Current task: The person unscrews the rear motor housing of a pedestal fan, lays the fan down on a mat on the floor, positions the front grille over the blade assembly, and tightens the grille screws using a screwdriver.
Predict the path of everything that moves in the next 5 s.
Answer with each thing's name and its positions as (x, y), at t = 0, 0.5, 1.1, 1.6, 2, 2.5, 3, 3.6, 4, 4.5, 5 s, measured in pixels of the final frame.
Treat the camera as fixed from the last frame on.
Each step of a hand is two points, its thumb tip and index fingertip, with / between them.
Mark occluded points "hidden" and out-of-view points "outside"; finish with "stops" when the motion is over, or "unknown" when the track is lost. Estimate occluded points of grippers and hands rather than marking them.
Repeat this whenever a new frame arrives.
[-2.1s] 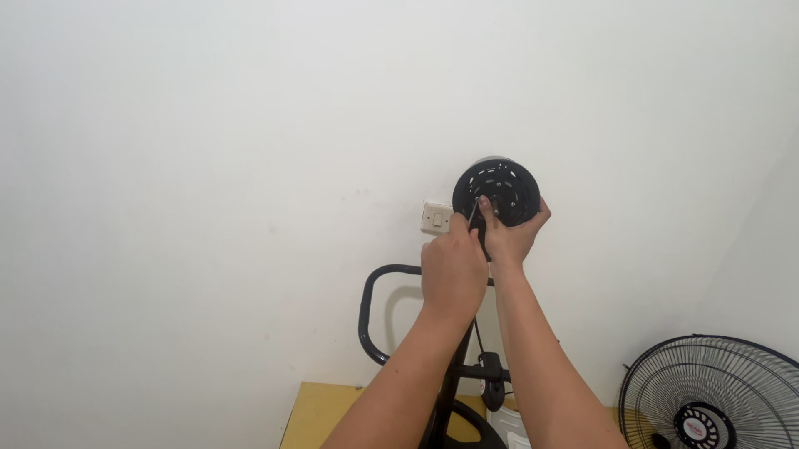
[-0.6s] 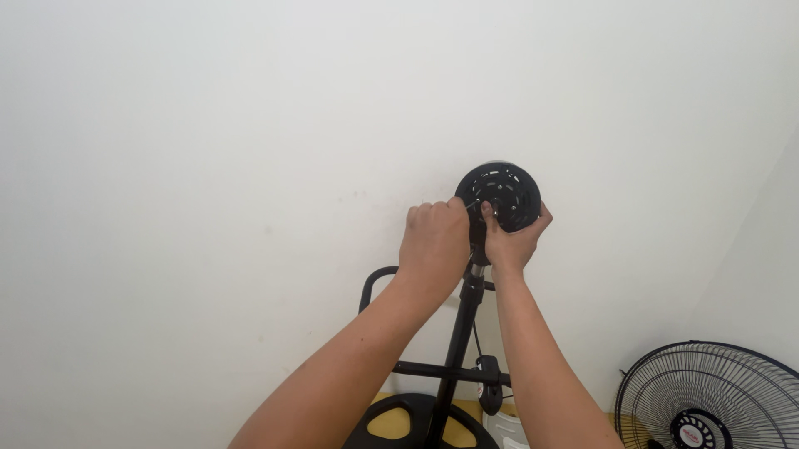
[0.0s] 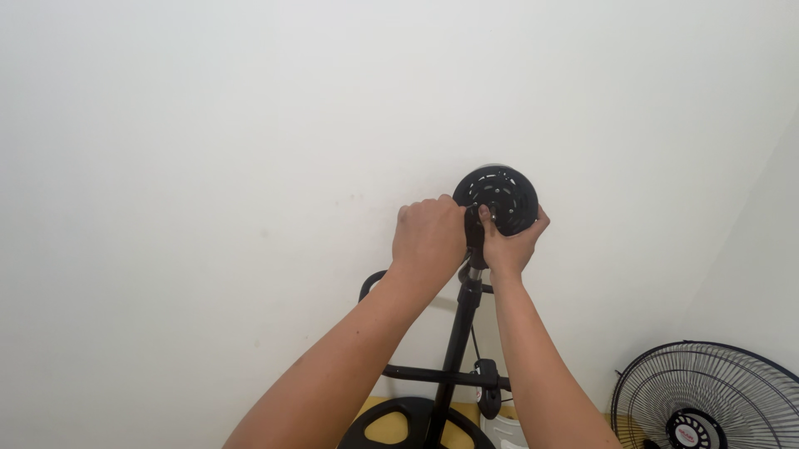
black pedestal fan stand with motor: (456, 352) (462, 358) (471, 360) (471, 362) (482, 367) (508, 376) (507, 373) (503, 376) (496, 371) (490, 373) (483, 383)
orange-handled screwdriver: (467, 208) (475, 206) (488, 201) (480, 205) (490, 206) (536, 188) (501, 195) (521, 199) (510, 203) (491, 235) (471, 268)
left hand: (458, 217)/(448, 226) (469, 216)/(445, 230) (486, 203)/(467, 208) (461, 212)/(459, 212) (464, 213)/(452, 233) (501, 203)/(489, 207) (464, 191)/(442, 224) (487, 208)/(470, 234) (481, 224)/(469, 232) (482, 241)/(478, 250) (448, 277)/(440, 286)
right hand: (480, 207)/(533, 204) (486, 208)/(539, 204) (490, 205)/(545, 202) (492, 206)/(546, 203) (498, 206)/(553, 201) (519, 206)/(570, 198) (500, 220)/(524, 206) (499, 220)/(517, 210) (494, 220)/(516, 214) (496, 226)/(520, 222) (493, 228)/(512, 224)

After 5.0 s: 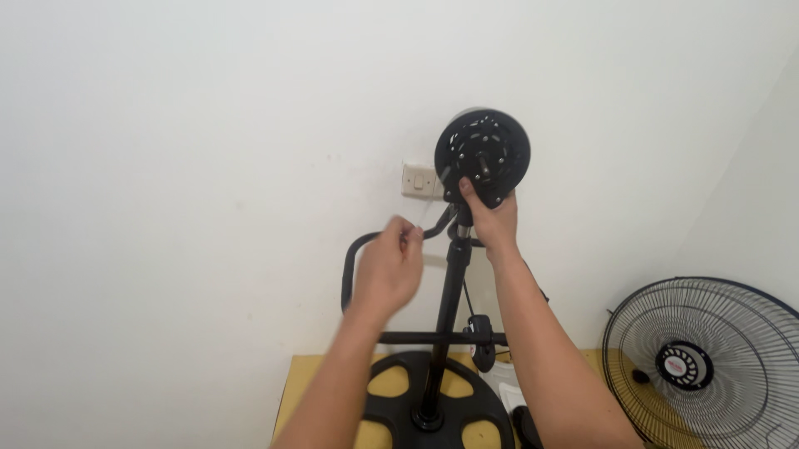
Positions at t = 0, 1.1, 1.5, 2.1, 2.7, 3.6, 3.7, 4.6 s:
black pedestal fan stand with motor: (444, 322) (448, 303) (448, 303) (448, 303) (448, 303) (442, 310) (473, 291) (480, 273)
orange-handled screwdriver: (418, 223) outside outside outside outside stops
left hand: (415, 231)/(410, 240) outside outside outside (517, 436)/(512, 443) (446, 357)/(395, 342) (450, 339)/(403, 333) (454, 315)/(439, 320)
right hand: (461, 182)/(482, 176) outside outside outside (592, 369)/(593, 395) outside outside outside

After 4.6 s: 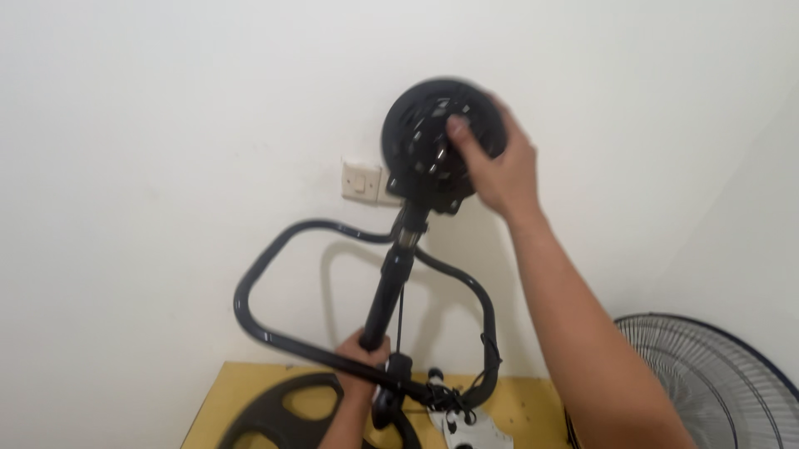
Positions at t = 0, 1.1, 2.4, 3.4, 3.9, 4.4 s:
black pedestal fan stand with motor: (378, 318) (399, 370) (395, 418) (389, 431) (421, 419) (405, 436)
left hand: (388, 336)/(377, 337) (364, 400)/(352, 388) (369, 447)/(360, 434) (353, 396)/(352, 391) (511, 444)/(498, 421) outside/(518, 447)
right hand: (450, 123)/(478, 96) (586, 317)/(592, 330) (547, 428)/(550, 443) (544, 448)/outside outside outside

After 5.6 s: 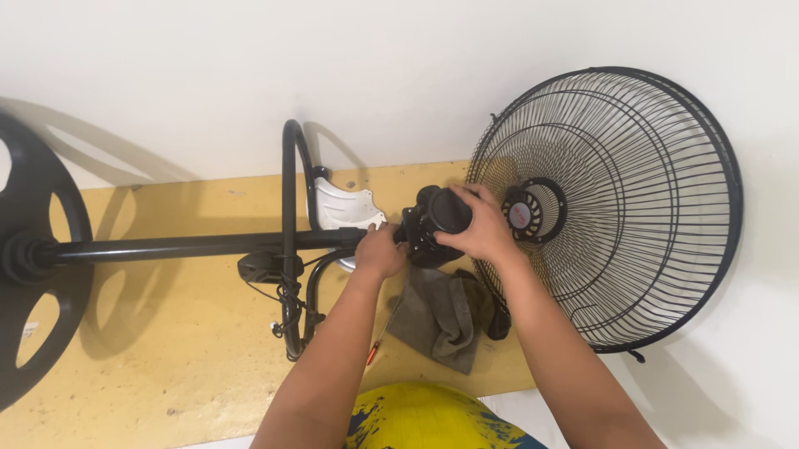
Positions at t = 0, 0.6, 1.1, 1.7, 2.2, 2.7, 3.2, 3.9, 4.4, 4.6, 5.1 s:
black plastic blade hub: (446, 212) (457, 210) (456, 226) (446, 232) (402, 272) (397, 296) (369, 296) (385, 291) stops
rear wire grille with open center ring: (544, 210) (544, 210) (544, 210) (544, 210) (544, 210) (544, 210) (544, 210) (519, 205) stops
front wire grille with logo cap: (519, 216) (519, 216) (519, 216) (519, 216) (519, 216) (519, 216) (519, 216) (508, 207) (505, 206) stops
left hand: (406, 246)/(396, 225) (406, 248)/(397, 227) (409, 248)/(399, 228) (431, 216)/(427, 218) (402, 262)/(397, 251) (393, 288)/(397, 277) (373, 286)/(332, 279) (685, 220)/(600, 125) (684, 220)/(613, 128) (677, 215)/(604, 127) (669, 215)/(603, 127)
right hand: (440, 239)/(452, 186) (448, 234)/(469, 182) (442, 249)/(466, 199) (433, 258)/(454, 212) (425, 295)/(450, 257) (435, 302)/(444, 285) (472, 301)/(486, 280) (659, 303)/(628, 292) (665, 290)/(645, 289) (659, 287)/(642, 285) (662, 282)/(643, 283)

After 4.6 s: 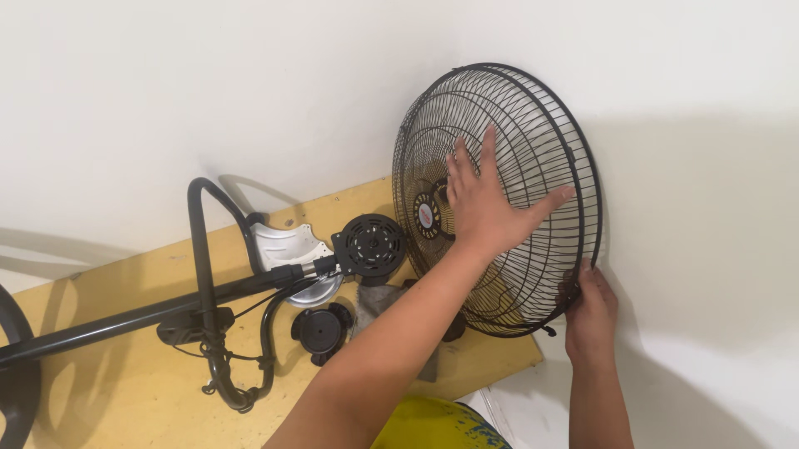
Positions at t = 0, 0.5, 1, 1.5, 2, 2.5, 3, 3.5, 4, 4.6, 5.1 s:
black pedestal fan stand with motor: (182, 304) (182, 304) (182, 304) (182, 304) (182, 304) (182, 304) (182, 304) (182, 304) (182, 304) (182, 304) (195, 289)
rear wire grille with open center ring: (452, 207) (448, 209) (451, 208) (461, 213) (465, 207) (539, 159) outside (336, 188) (316, 241) (320, 228) (313, 229)
front wire grille with logo cap: (426, 216) (426, 213) (430, 213) (439, 218) (429, 217) (423, 216) (457, 205) (460, 192) stops
left hand: (568, 197)/(484, 127) (565, 198)/(486, 127) (566, 204)/(501, 132) (609, 263)/(615, 177) (589, 265)/(591, 182) (559, 215)/(536, 151) (588, 216)/(578, 149) (279, 182)/(352, 175) (117, 266)/(220, 246) (179, 261)/(202, 260) (177, 227)/(223, 238)
right hand: (588, 266)/(574, 267) (589, 261)/(573, 266) (598, 263)/(582, 267) (613, 270)/(601, 265) (602, 248)/(598, 265) (756, 255)/(768, 265) outside (464, 365)/(584, 335) (399, 361)/(416, 342) (403, 332)/(389, 313) (400, 336)/(380, 323)

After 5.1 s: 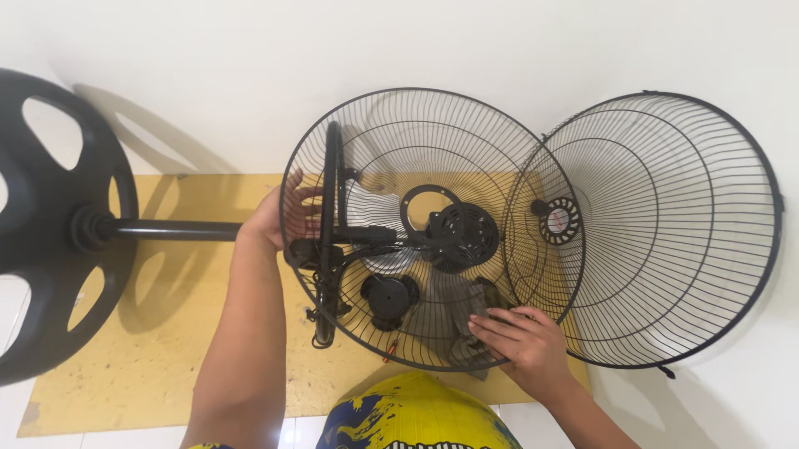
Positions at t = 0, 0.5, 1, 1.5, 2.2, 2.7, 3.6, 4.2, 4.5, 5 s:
black pedestal fan stand with motor: (306, 233) (276, 236) (272, 234) (274, 236) (289, 233) (263, 230) (259, 223) (280, 227) (265, 228) (265, 228)
rear wire grille with open center ring: (431, 213) (432, 213) (431, 217) (426, 229) (419, 237) (420, 233) (415, 227) (422, 230) stops
left hand: (299, 169)/(331, 192) (286, 167)/(299, 198) (277, 162)/(289, 192) (273, 168)/(287, 197) (292, 181)/(280, 181) (297, 176)/(286, 172) (292, 173)/(274, 168) (296, 175)/(267, 166) (408, 222)/(375, 186) (435, 264)/(405, 215)
right hand: (487, 343)/(473, 324) (487, 339)/(473, 321) (489, 339)/(471, 322) (479, 339)/(464, 324) (456, 356)/(451, 320) (426, 221)/(431, 209) (414, 234)/(432, 210) (436, 246)/(468, 211) (478, 235)/(506, 210) (498, 234)/(524, 212)

